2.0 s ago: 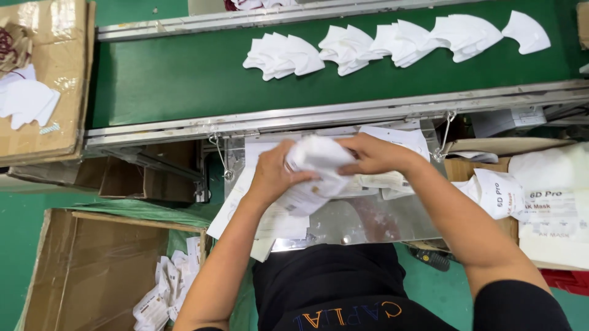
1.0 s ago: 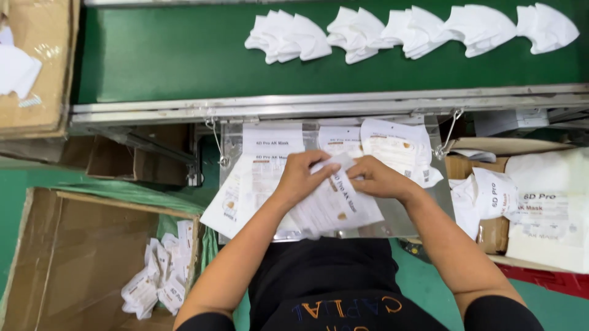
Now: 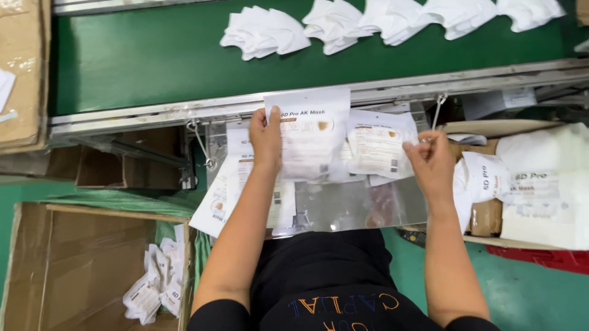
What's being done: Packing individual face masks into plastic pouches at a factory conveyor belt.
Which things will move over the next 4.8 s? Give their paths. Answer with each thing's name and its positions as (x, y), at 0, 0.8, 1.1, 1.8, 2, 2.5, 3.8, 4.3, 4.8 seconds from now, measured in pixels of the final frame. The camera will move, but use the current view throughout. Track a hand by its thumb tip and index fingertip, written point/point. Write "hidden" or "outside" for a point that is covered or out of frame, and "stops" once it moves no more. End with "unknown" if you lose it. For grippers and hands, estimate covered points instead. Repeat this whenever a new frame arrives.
printed plastic mask pouch: (310, 133) (345, 147) stops
stack of white folded masks: (359, 23) (359, 23) (359, 23) outside (242, 2) outside outside outside outside
left hand: (280, 111)/(280, 112) (334, 145)/(332, 130) (284, 130)/(283, 118) (237, 50)/(195, 47) (243, 54)/(227, 61) (301, 64)/(295, 15) (249, 63)/(232, 53) (315, 77)/(310, 25) (311, 82)/(313, 39)
right hand: (405, 146)/(419, 137) (371, 56)/(384, 12) (396, 43)/(390, 30) (271, 68)/(282, 31) (295, 45)/(301, 31) (319, 64)/(333, 10) (318, 23)/(325, 21) (309, 54)/(316, 27) (309, 90)/(315, 56)

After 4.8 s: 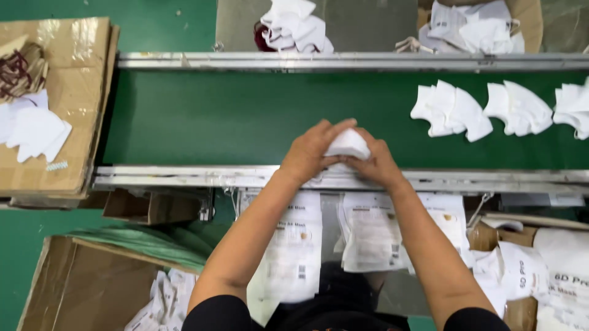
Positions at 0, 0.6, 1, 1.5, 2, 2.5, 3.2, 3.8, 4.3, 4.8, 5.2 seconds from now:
stack of white folded masks: (348, 147) (362, 198) (349, 212) (383, 257) (354, 219) (360, 236) (369, 239) hidden hidden hidden hidden
printed plastic mask pouch: (293, 255) (300, 266) (333, 285) (314, 291) (320, 290) (331, 308) (334, 284) (361, 282) (358, 298) (335, 293) (340, 287)
left hand: (343, 161)/(351, 121) (296, 243)/(301, 238) (318, 262)/(320, 258) (334, 262)/(342, 256) (343, 259)/(343, 254) (358, 280)/(332, 214) (364, 264)/(343, 235) (368, 275)/(354, 241) (352, 264)/(345, 255) (336, 257)/(331, 252) (338, 247)/(332, 243)
right hand: (340, 163)/(349, 130) (369, 200)/(378, 169) (348, 242)/(351, 206) (391, 274)/(368, 227) (363, 253)/(346, 207) (378, 259)/(357, 218) (367, 267)/(359, 244) (373, 260)/(363, 245) (359, 276)/(344, 267) (337, 263)/(345, 251) (350, 265)/(353, 258)

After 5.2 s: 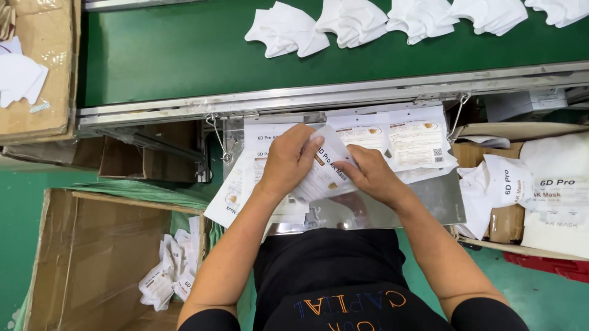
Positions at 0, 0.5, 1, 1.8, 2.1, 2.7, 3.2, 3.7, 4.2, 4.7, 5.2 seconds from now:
printed plastic mask pouch: (324, 167) (326, 160) (314, 176) (387, 142) (313, 145) hidden hidden hidden hidden hidden hidden
pile of filled mask pouches: (418, 143) (418, 143) (418, 143) (438, 145) (337, 137) (181, 260) stops
stack of white folded masks: (387, 20) (387, 20) (387, 20) (387, 20) (387, 20) (387, 20) (387, 20) (260, 6) outside (298, 2) (310, 16)
left hand: (321, 138)/(316, 138) (317, 139)/(310, 136) (309, 151)/(305, 145) (377, 149)/(364, 134) (301, 162)/(259, 151) (106, 294)/(68, 319) (212, 61)/(173, 56) (245, 72)/(218, 70) (220, 66)/(223, 78) (323, 97)/(309, 46) (324, 91)/(304, 60)
right hand: (336, 165)/(340, 162) (348, 177)/(348, 171) (328, 171)/(323, 165) (453, 157)/(453, 145) (382, 128)/(376, 99) (209, 185)/(203, 165) (401, 74)/(422, 42) (351, 51)/(358, 42) (265, 67)/(269, 34) (311, 92)/(324, 34) (325, 78)/(326, 59)

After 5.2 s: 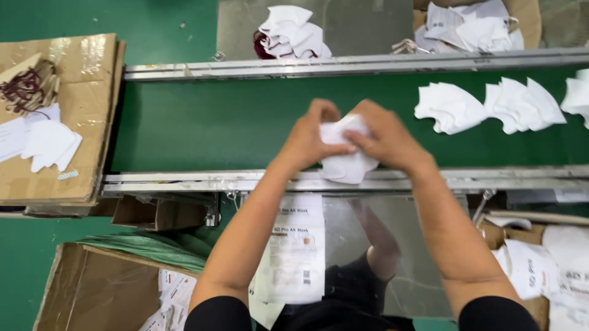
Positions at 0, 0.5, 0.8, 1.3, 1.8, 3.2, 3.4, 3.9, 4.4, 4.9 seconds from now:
stack of white folded masks: (347, 150) (396, 242) (383, 307) (373, 303) (389, 277) (419, 321) (389, 284) (401, 311) (390, 311) hidden
printed plastic mask pouch: (294, 262) (294, 262) (294, 262) (294, 262) (298, 266) (342, 307) (356, 295) (359, 274) (360, 292) (374, 288)
left hand: (345, 152)/(328, 119) (320, 175)/(308, 155) (368, 271)/(371, 227) (359, 275)/(372, 242) (298, 230)/(296, 226) (366, 284)/(374, 278) (376, 283)/(382, 280) (378, 275)/(379, 260) (374, 278)/(360, 247) (386, 276)/(371, 251)
right hand: (348, 141)/(350, 122) (378, 193)/(383, 182) (370, 257)/(374, 231) (349, 281)/(372, 233) (398, 244)/(392, 224) (409, 256)/(395, 225) (374, 241)/(370, 215) (396, 267)/(376, 215) (386, 273)/(372, 253) (390, 269)/(379, 256)

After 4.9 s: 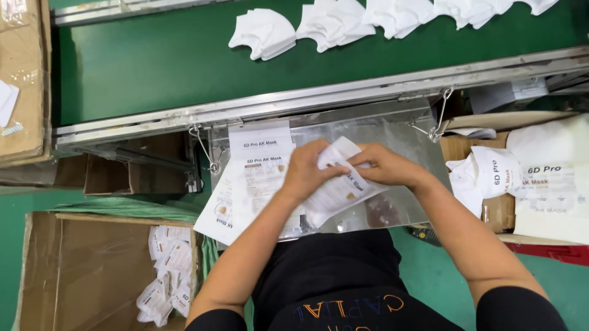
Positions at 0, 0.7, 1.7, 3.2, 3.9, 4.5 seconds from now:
printed plastic mask pouch: (339, 184) (330, 183) (382, 150) stops
stack of white folded masks: (368, 18) (368, 18) (358, 48) (272, 67) (311, 56) (323, 62)
left hand: (349, 173)/(334, 154) (324, 157)/(320, 156) (263, 73)/(258, 69) (266, 74)/(255, 63) (300, 66)/(287, 42) (320, 81)/(312, 38)
right hand: (354, 170)/(344, 162) (326, 166)/(325, 157) (452, 17)/(455, 18) (274, 86)/(275, 58) (324, 70)/(333, 25) (318, 75)/(324, 31)

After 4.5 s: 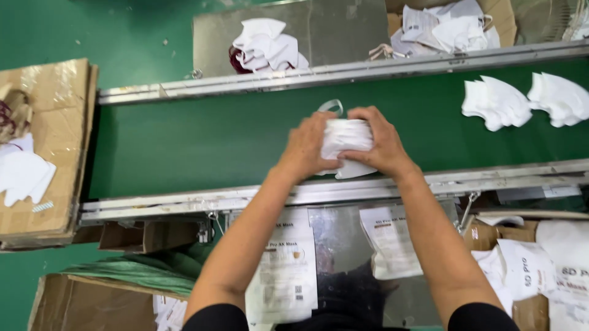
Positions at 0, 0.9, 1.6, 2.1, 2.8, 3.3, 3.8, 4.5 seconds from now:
stack of white folded masks: (347, 143) (360, 169) (359, 287) (355, 289) (365, 267) (388, 243) (381, 283) (358, 279)
printed plastic mask pouch: (285, 274) (285, 274) (285, 274) (285, 274) (319, 288) (350, 270) (325, 307) (342, 284)
left hand: (343, 160)/(337, 117) (277, 161)/(271, 148) (345, 276)/(354, 232) (343, 273)/(350, 243) (327, 270)/(333, 265) (347, 274)/(342, 263) (346, 288)/(351, 282) (343, 271)/(324, 229)
right hand: (341, 155)/(351, 114) (363, 144)/(375, 139) (346, 278)/(366, 234) (343, 277)/(351, 243) (357, 255)/(359, 224) (370, 238)/(374, 214) (384, 251)/(367, 219) (373, 270)/(354, 227)

